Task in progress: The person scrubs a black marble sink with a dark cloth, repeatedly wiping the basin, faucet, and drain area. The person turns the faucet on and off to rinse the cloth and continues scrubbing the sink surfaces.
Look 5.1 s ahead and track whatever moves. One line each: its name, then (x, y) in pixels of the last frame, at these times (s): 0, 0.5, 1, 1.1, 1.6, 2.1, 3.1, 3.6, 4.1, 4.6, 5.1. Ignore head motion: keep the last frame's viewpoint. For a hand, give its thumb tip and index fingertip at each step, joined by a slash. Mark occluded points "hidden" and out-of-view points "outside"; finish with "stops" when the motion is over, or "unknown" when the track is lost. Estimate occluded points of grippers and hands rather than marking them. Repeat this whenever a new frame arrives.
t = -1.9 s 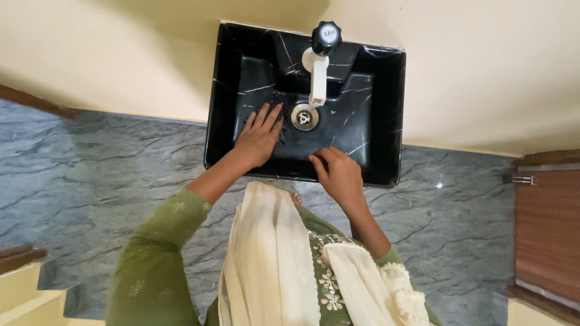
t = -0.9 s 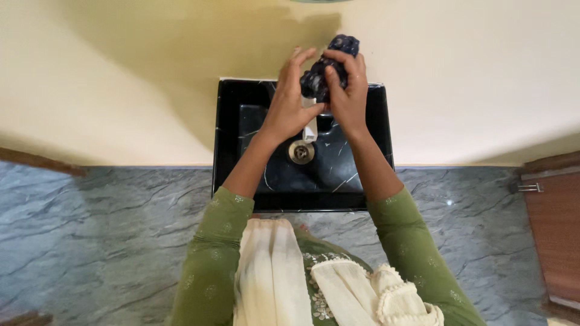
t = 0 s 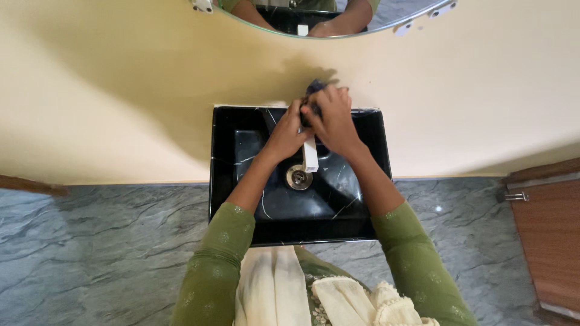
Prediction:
dark cloth: (315, 98) (330, 112) (335, 122) (333, 123) (341, 116) (332, 125) (339, 116) (333, 115) (326, 121) (345, 125) (329, 160)
left hand: (316, 129)/(305, 95) (303, 107)/(322, 97) (310, 110)/(318, 97) (310, 111)/(317, 98) (318, 116)/(317, 97) (323, 129)/(316, 99) (323, 129)/(314, 98) (322, 127)/(312, 91) (315, 130)/(311, 108) (316, 131)/(309, 113) (313, 132)/(307, 116)
right hand: (306, 106)/(314, 100) (322, 131)/(325, 119) (321, 131)/(331, 125) (323, 132)/(333, 125) (332, 121)/(344, 114) (323, 123)/(329, 121) (335, 118)/(337, 111) (335, 110)/(331, 106) (324, 139)/(317, 125) (349, 135)/(349, 126) (337, 189)/(323, 169)

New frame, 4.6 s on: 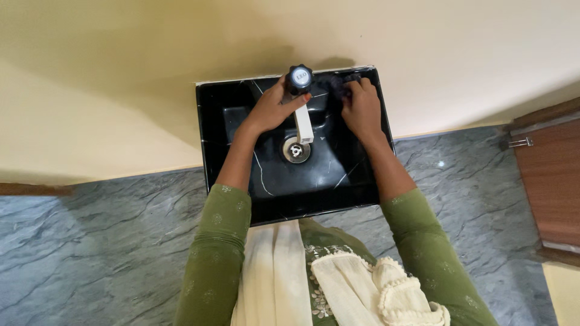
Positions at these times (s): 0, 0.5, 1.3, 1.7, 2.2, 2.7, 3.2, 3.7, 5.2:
dark cloth: (342, 87) (327, 128) (338, 108) (341, 176) (328, 135) (284, 178) (231, 130) (307, 177) (231, 121)
left hand: (309, 98)/(300, 79) (307, 100)/(298, 82) (305, 100)/(297, 80) (304, 98)/(294, 77) (305, 99)/(297, 77) (293, 97)/(284, 78) (191, 67)/(189, 79) (189, 68)/(187, 81) (195, 73)/(188, 87)
right hand: (347, 98)/(346, 88) (338, 158)/(322, 139) (340, 113)/(333, 104) (362, 182)/(346, 177) (328, 143)/(313, 132) (299, 185)/(285, 179) (233, 141)/(219, 127) (315, 182)/(301, 182) (233, 133)/(226, 121)

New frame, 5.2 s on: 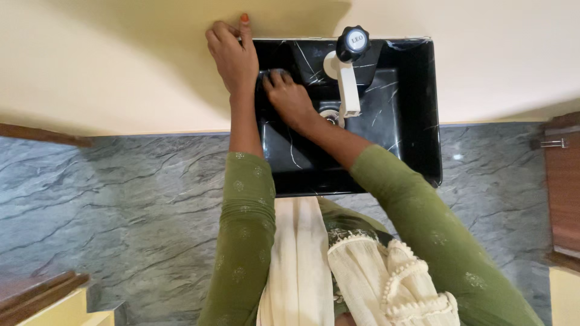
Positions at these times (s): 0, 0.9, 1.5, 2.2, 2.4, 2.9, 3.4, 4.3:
dark cloth: (275, 78) (269, 145) (275, 82) (295, 119) (272, 80) (270, 127) (291, 139) (325, 145)
left hand: (245, 17)/(235, 34) (241, 14)/(235, 31) (244, 11)/(236, 29) (222, 14)/(232, 28) (228, 15)/(233, 35) (229, 15)/(230, 32) (241, 25)/(222, 37) (295, 170)/(282, 140)
right hand: (276, 91)/(269, 78) (280, 156)/(269, 150) (274, 101)/(267, 95) (293, 134)/(289, 131) (275, 97)/(271, 93) (276, 135)/(270, 135) (293, 150)/(291, 148) (331, 159)/(320, 157)

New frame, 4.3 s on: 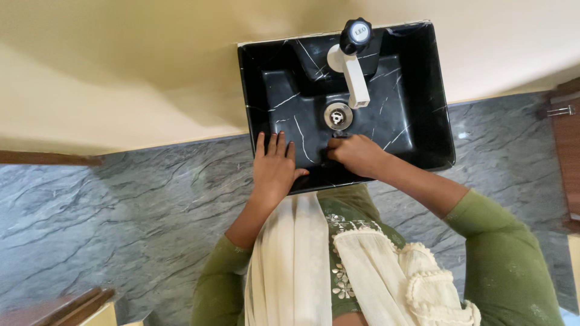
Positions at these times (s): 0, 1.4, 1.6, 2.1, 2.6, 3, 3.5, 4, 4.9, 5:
dark cloth: (335, 145) (381, 147) (318, 155) (305, 160) (374, 145) (283, 130) (336, 144) (368, 101) (384, 93) (385, 67)
left hand: (307, 172)/(291, 143) (327, 206)/(307, 156) (325, 202)/(299, 148) (319, 205)/(296, 152) (317, 208)/(303, 164) (319, 201)/(294, 140) (320, 200)/(294, 145) (321, 197)/(308, 163) (319, 192)/(304, 162) (319, 192)/(304, 162)
right hand: (343, 158)/(331, 157) (382, 163)/(379, 164) (327, 169)/(327, 168) (313, 170)/(306, 169) (385, 159)/(383, 163) (291, 144)/(292, 139) (346, 163)/(341, 160) (373, 111)/(365, 111) (391, 101)/(382, 97) (388, 78)/(385, 71)

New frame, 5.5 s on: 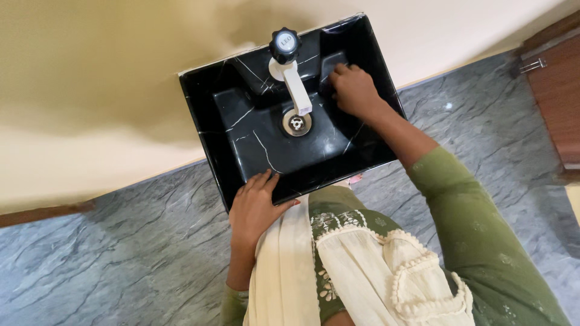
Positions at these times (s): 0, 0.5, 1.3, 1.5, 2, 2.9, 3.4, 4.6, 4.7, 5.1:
dark cloth: (330, 85) (356, 108) (369, 80) (378, 131) (287, 185) (387, 140) (340, 172) (373, 154) (378, 151) (325, 179)
left hand: (296, 203)/(273, 174) (298, 203)/(275, 174) (303, 202)/(278, 169) (304, 200)/(279, 166) (296, 202)/(275, 164) (304, 201)/(277, 173) (303, 206)/(276, 175) (227, 201)/(228, 165) (216, 207)/(217, 165) (187, 216)/(200, 168)
right hand: (336, 96)/(334, 83) (362, 110)/(356, 109) (369, 93)/(362, 91) (389, 137)/(378, 127) (294, 195)/(288, 183) (396, 153)/(388, 146) (333, 181)/(338, 161) (361, 175)/(375, 156) (371, 173)/(384, 150) (311, 193)/(317, 180)

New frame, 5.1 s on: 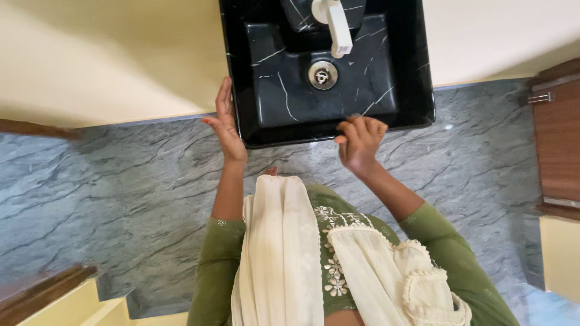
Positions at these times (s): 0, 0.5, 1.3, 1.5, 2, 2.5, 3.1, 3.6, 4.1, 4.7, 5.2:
dark cloth: (352, 125) (255, 139) (401, 114) (397, 114) (303, 129) (278, 133) (401, 112) (428, 89) (415, 10) (422, 74) (414, 58)
left hand: (205, 122)/(226, 80) (212, 115)/(245, 86) (254, 107)/(244, 94) (247, 106)/(246, 94) (220, 120)/(241, 86) (225, 119)/(241, 87) (254, 111)/(242, 94) (273, 112)/(259, 97) (276, 112)/(264, 99) (265, 111)/(256, 100) (268, 105)/(259, 98)
right hand: (334, 134)/(341, 126) (249, 156)/(242, 139) (387, 133)/(406, 114) (390, 123)/(403, 110) (276, 159)/(290, 131) (272, 156)/(274, 139) (387, 133)/(402, 110) (413, 95)/(445, 67) (404, 10)/outside (406, 81)/(440, 67) (398, 52)/(436, 40)

